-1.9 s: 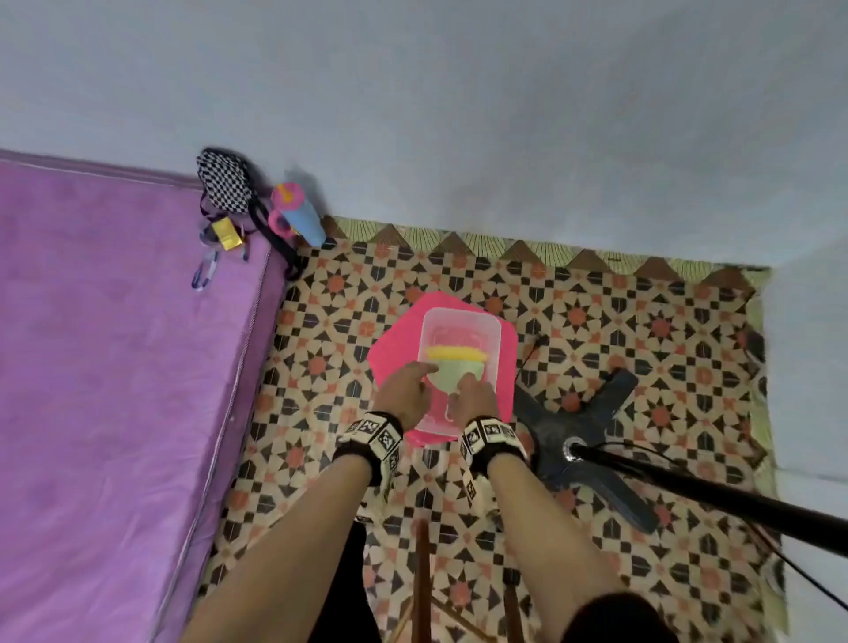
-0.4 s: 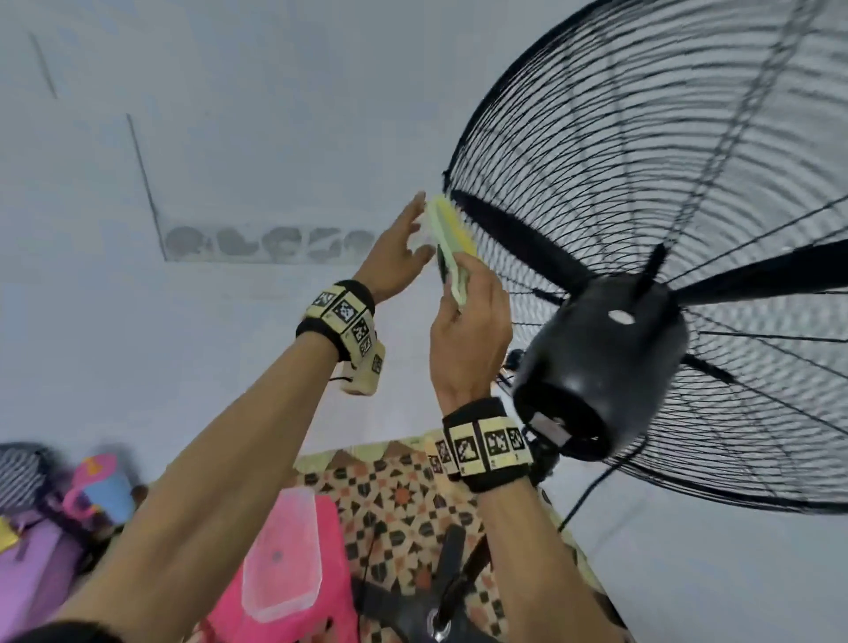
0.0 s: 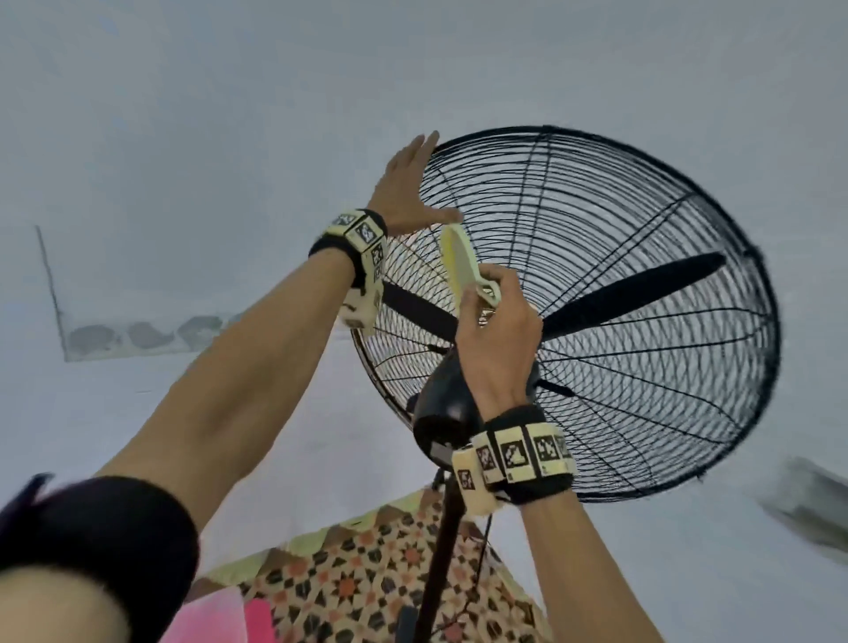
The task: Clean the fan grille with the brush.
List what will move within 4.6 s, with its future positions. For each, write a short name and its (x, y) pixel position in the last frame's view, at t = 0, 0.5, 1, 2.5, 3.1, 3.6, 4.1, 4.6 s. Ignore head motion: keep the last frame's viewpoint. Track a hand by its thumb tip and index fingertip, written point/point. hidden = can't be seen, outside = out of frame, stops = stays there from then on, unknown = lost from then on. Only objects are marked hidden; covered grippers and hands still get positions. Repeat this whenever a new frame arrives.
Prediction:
pale green hand brush with yellow bristles: (462, 265) (591, 280) (532, 272) (374, 152) (567, 110) (517, 159) (425, 208) (460, 229)
black pedestal fan head with wire grille: (550, 318) (523, 308) (465, 312) (442, 324) stops
left hand: (460, 216)/(432, 137) (462, 207)/(425, 133) (446, 220)/(393, 127) (421, 242)/(361, 170) (425, 248)/(368, 156) (420, 254)/(362, 156) stops
right hand: (472, 284)/(478, 274) (621, 268)/(667, 253) (572, 261)/(569, 258) (408, 196)/(371, 131) (564, 137)/(592, 88) (496, 200)/(490, 168) (430, 272)/(419, 255) (452, 278)/(456, 254)

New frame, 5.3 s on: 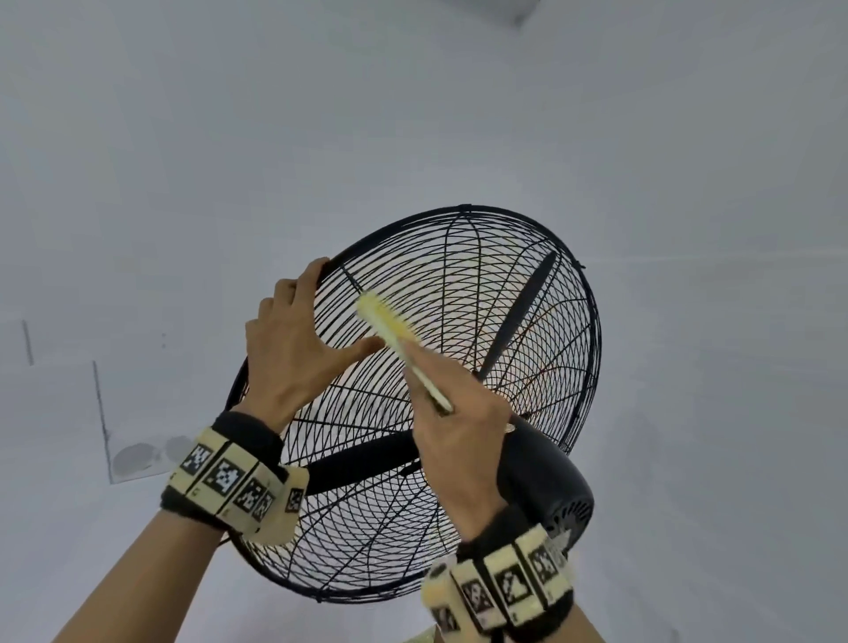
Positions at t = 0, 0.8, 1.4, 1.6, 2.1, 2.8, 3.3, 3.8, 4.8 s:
pale green hand brush with yellow bristles: (395, 337) (414, 355) (499, 347) (430, 380) (483, 365) (454, 399) (492, 378) (465, 414) (452, 366)
left hand: (386, 335)/(322, 261) (387, 333)/(324, 261) (389, 337)/(326, 260) (387, 351)/(320, 264) (390, 350)/(325, 261) (386, 350)/(321, 264) (392, 351)/(326, 263) (391, 348)/(324, 265) (385, 356)/(321, 261)
right hand: (411, 373)/(416, 335) (428, 398)/(432, 358) (494, 380)/(509, 351) (443, 418)/(446, 383) (483, 402)/(491, 372) (460, 433)/(466, 403) (489, 413)/(500, 386) (470, 423)/(496, 385) (479, 376)/(515, 348)

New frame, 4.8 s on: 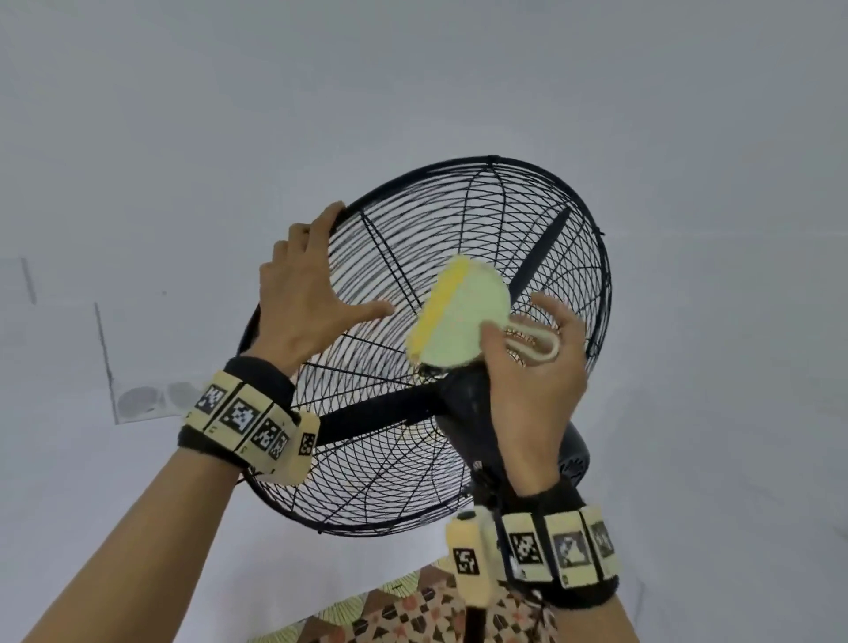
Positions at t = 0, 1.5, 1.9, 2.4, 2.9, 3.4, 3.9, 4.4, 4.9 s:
pale green hand brush with yellow bristles: (464, 316) (398, 230) (416, 249) (414, 256) (425, 291) (442, 336) (440, 328) (443, 344) (449, 342)
right hand: (490, 327)/(527, 301) (405, 203)/(423, 183) (420, 221)/(435, 201) (441, 260)/(456, 251) (452, 321)/(450, 270) (467, 348)/(465, 307) (464, 365)/(467, 324) (463, 375)/(462, 333) (469, 367)/(469, 360)

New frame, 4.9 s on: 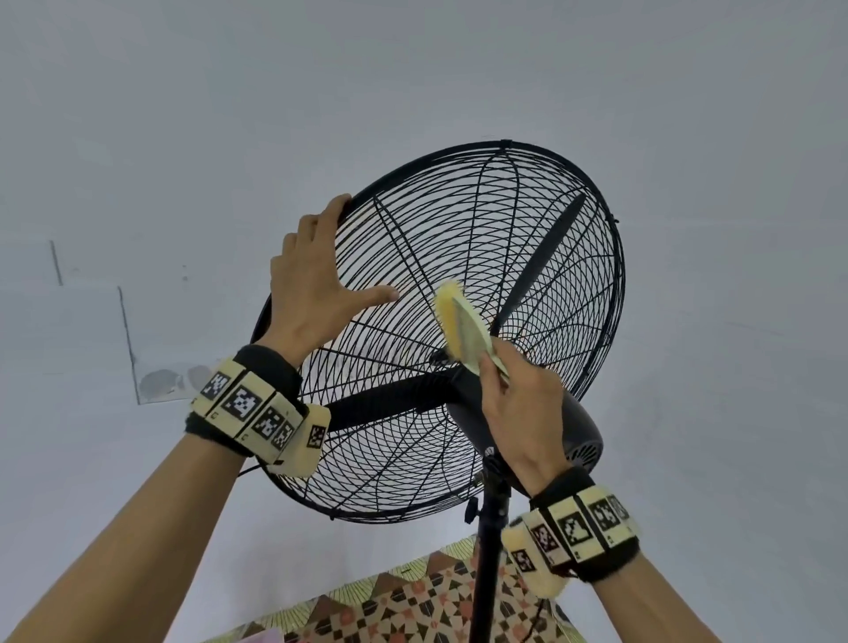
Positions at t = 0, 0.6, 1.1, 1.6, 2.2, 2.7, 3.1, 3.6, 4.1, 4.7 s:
pale green hand brush with yellow bristles: (465, 329) (482, 326) (499, 343) (478, 337) (422, 266) (323, 256) (218, 319) (264, 264) (357, 218) (285, 341)
left hand: (402, 291)/(344, 200) (403, 291)/(344, 200) (403, 290)/(342, 200) (402, 291)/(340, 201) (380, 323)/(315, 222) (345, 364)/(285, 289) (330, 357)/(297, 317) (337, 371)/(285, 315) (338, 373)/(280, 311) (337, 366)/(295, 320)
right hand: (485, 354)/(485, 347) (491, 360)/(494, 350) (502, 362)/(501, 365) (483, 354)/(482, 358) (437, 293)/(460, 251) (337, 233)/(338, 233) (268, 327)/(237, 300) (279, 270)/(252, 237) (370, 259)/(361, 207) (325, 362)/(301, 327)

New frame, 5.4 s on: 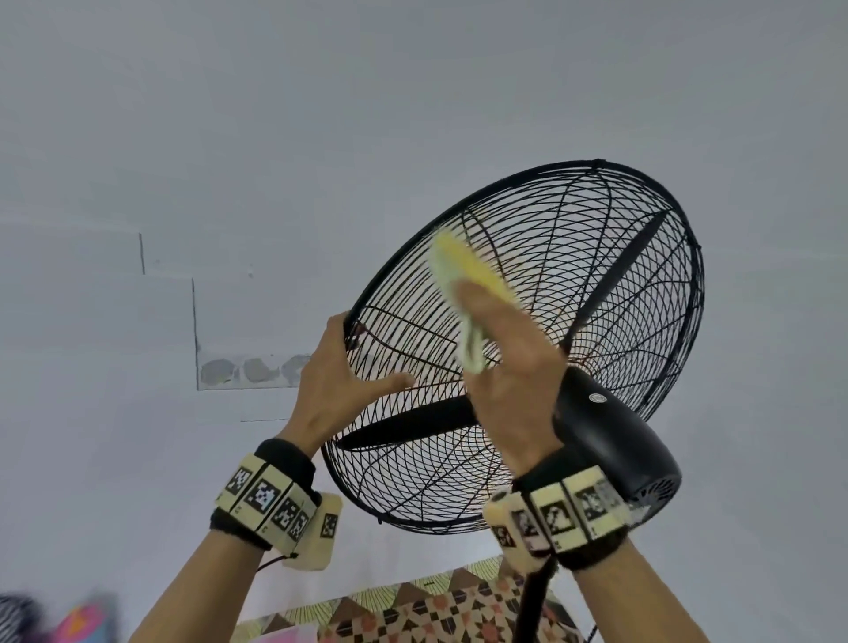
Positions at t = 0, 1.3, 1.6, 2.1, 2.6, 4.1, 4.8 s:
pale green hand brush with yellow bristles: (466, 284) (469, 322) (516, 300) (510, 321) (480, 368) (529, 360) (541, 368)
black pedestal fan head with wire grille: (517, 345) (525, 343) (539, 338) (540, 326) (526, 330) (531, 329) (539, 332)
left hand: (415, 379)/(362, 314) (406, 353)/(362, 311) (407, 353)/(363, 314) (410, 354)/(361, 318) stops
right hand: (465, 333)/(467, 287) (463, 375)/(471, 325) (512, 359)/(523, 311) (512, 385)/(524, 338) (483, 424)/(480, 384) (527, 419)/(534, 378) (544, 439)/(564, 392)

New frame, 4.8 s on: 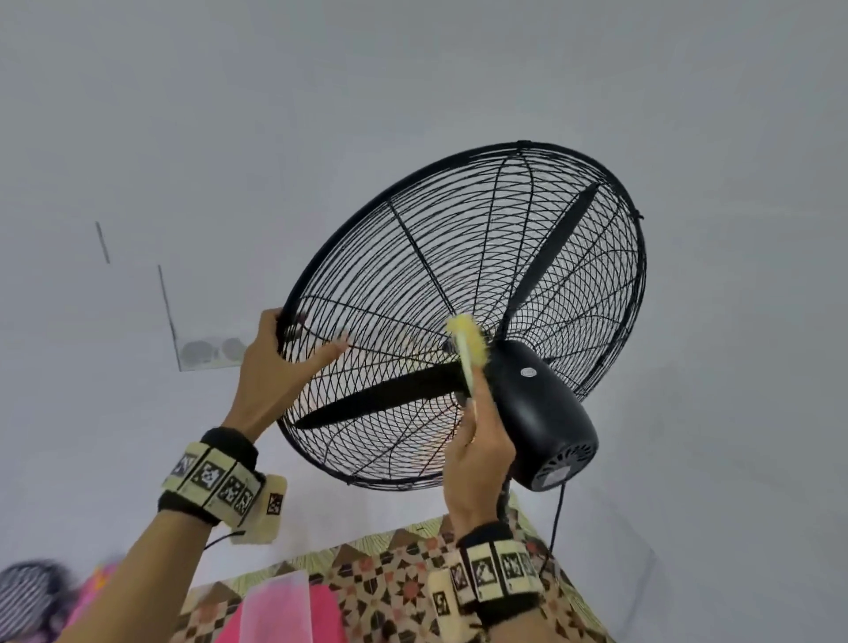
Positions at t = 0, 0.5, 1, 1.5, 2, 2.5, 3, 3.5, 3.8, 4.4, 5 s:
pale green hand brush with yellow bristles: (466, 349) (445, 356) (412, 387) (272, 300) (319, 340) (292, 326) (349, 369) (343, 388) (382, 392) (378, 388) (415, 390)
left hand: (343, 344)/(303, 314) (348, 358)/(301, 315) (338, 373)/(289, 317) (337, 373)/(292, 329) (336, 375)/(293, 333) (335, 377)/(289, 332) (334, 393)/(283, 341) (340, 397)/(286, 344) stops
right hand: (469, 412)/(485, 370) (438, 418)/(447, 369) (414, 421)/(424, 387) (277, 286)/(272, 257) (293, 298)/(300, 286) (317, 335)/(300, 306) (381, 408)/(359, 377) (359, 399)/(350, 388) (393, 409)/(395, 402) (394, 396)/(383, 404) (436, 400)/(421, 406)

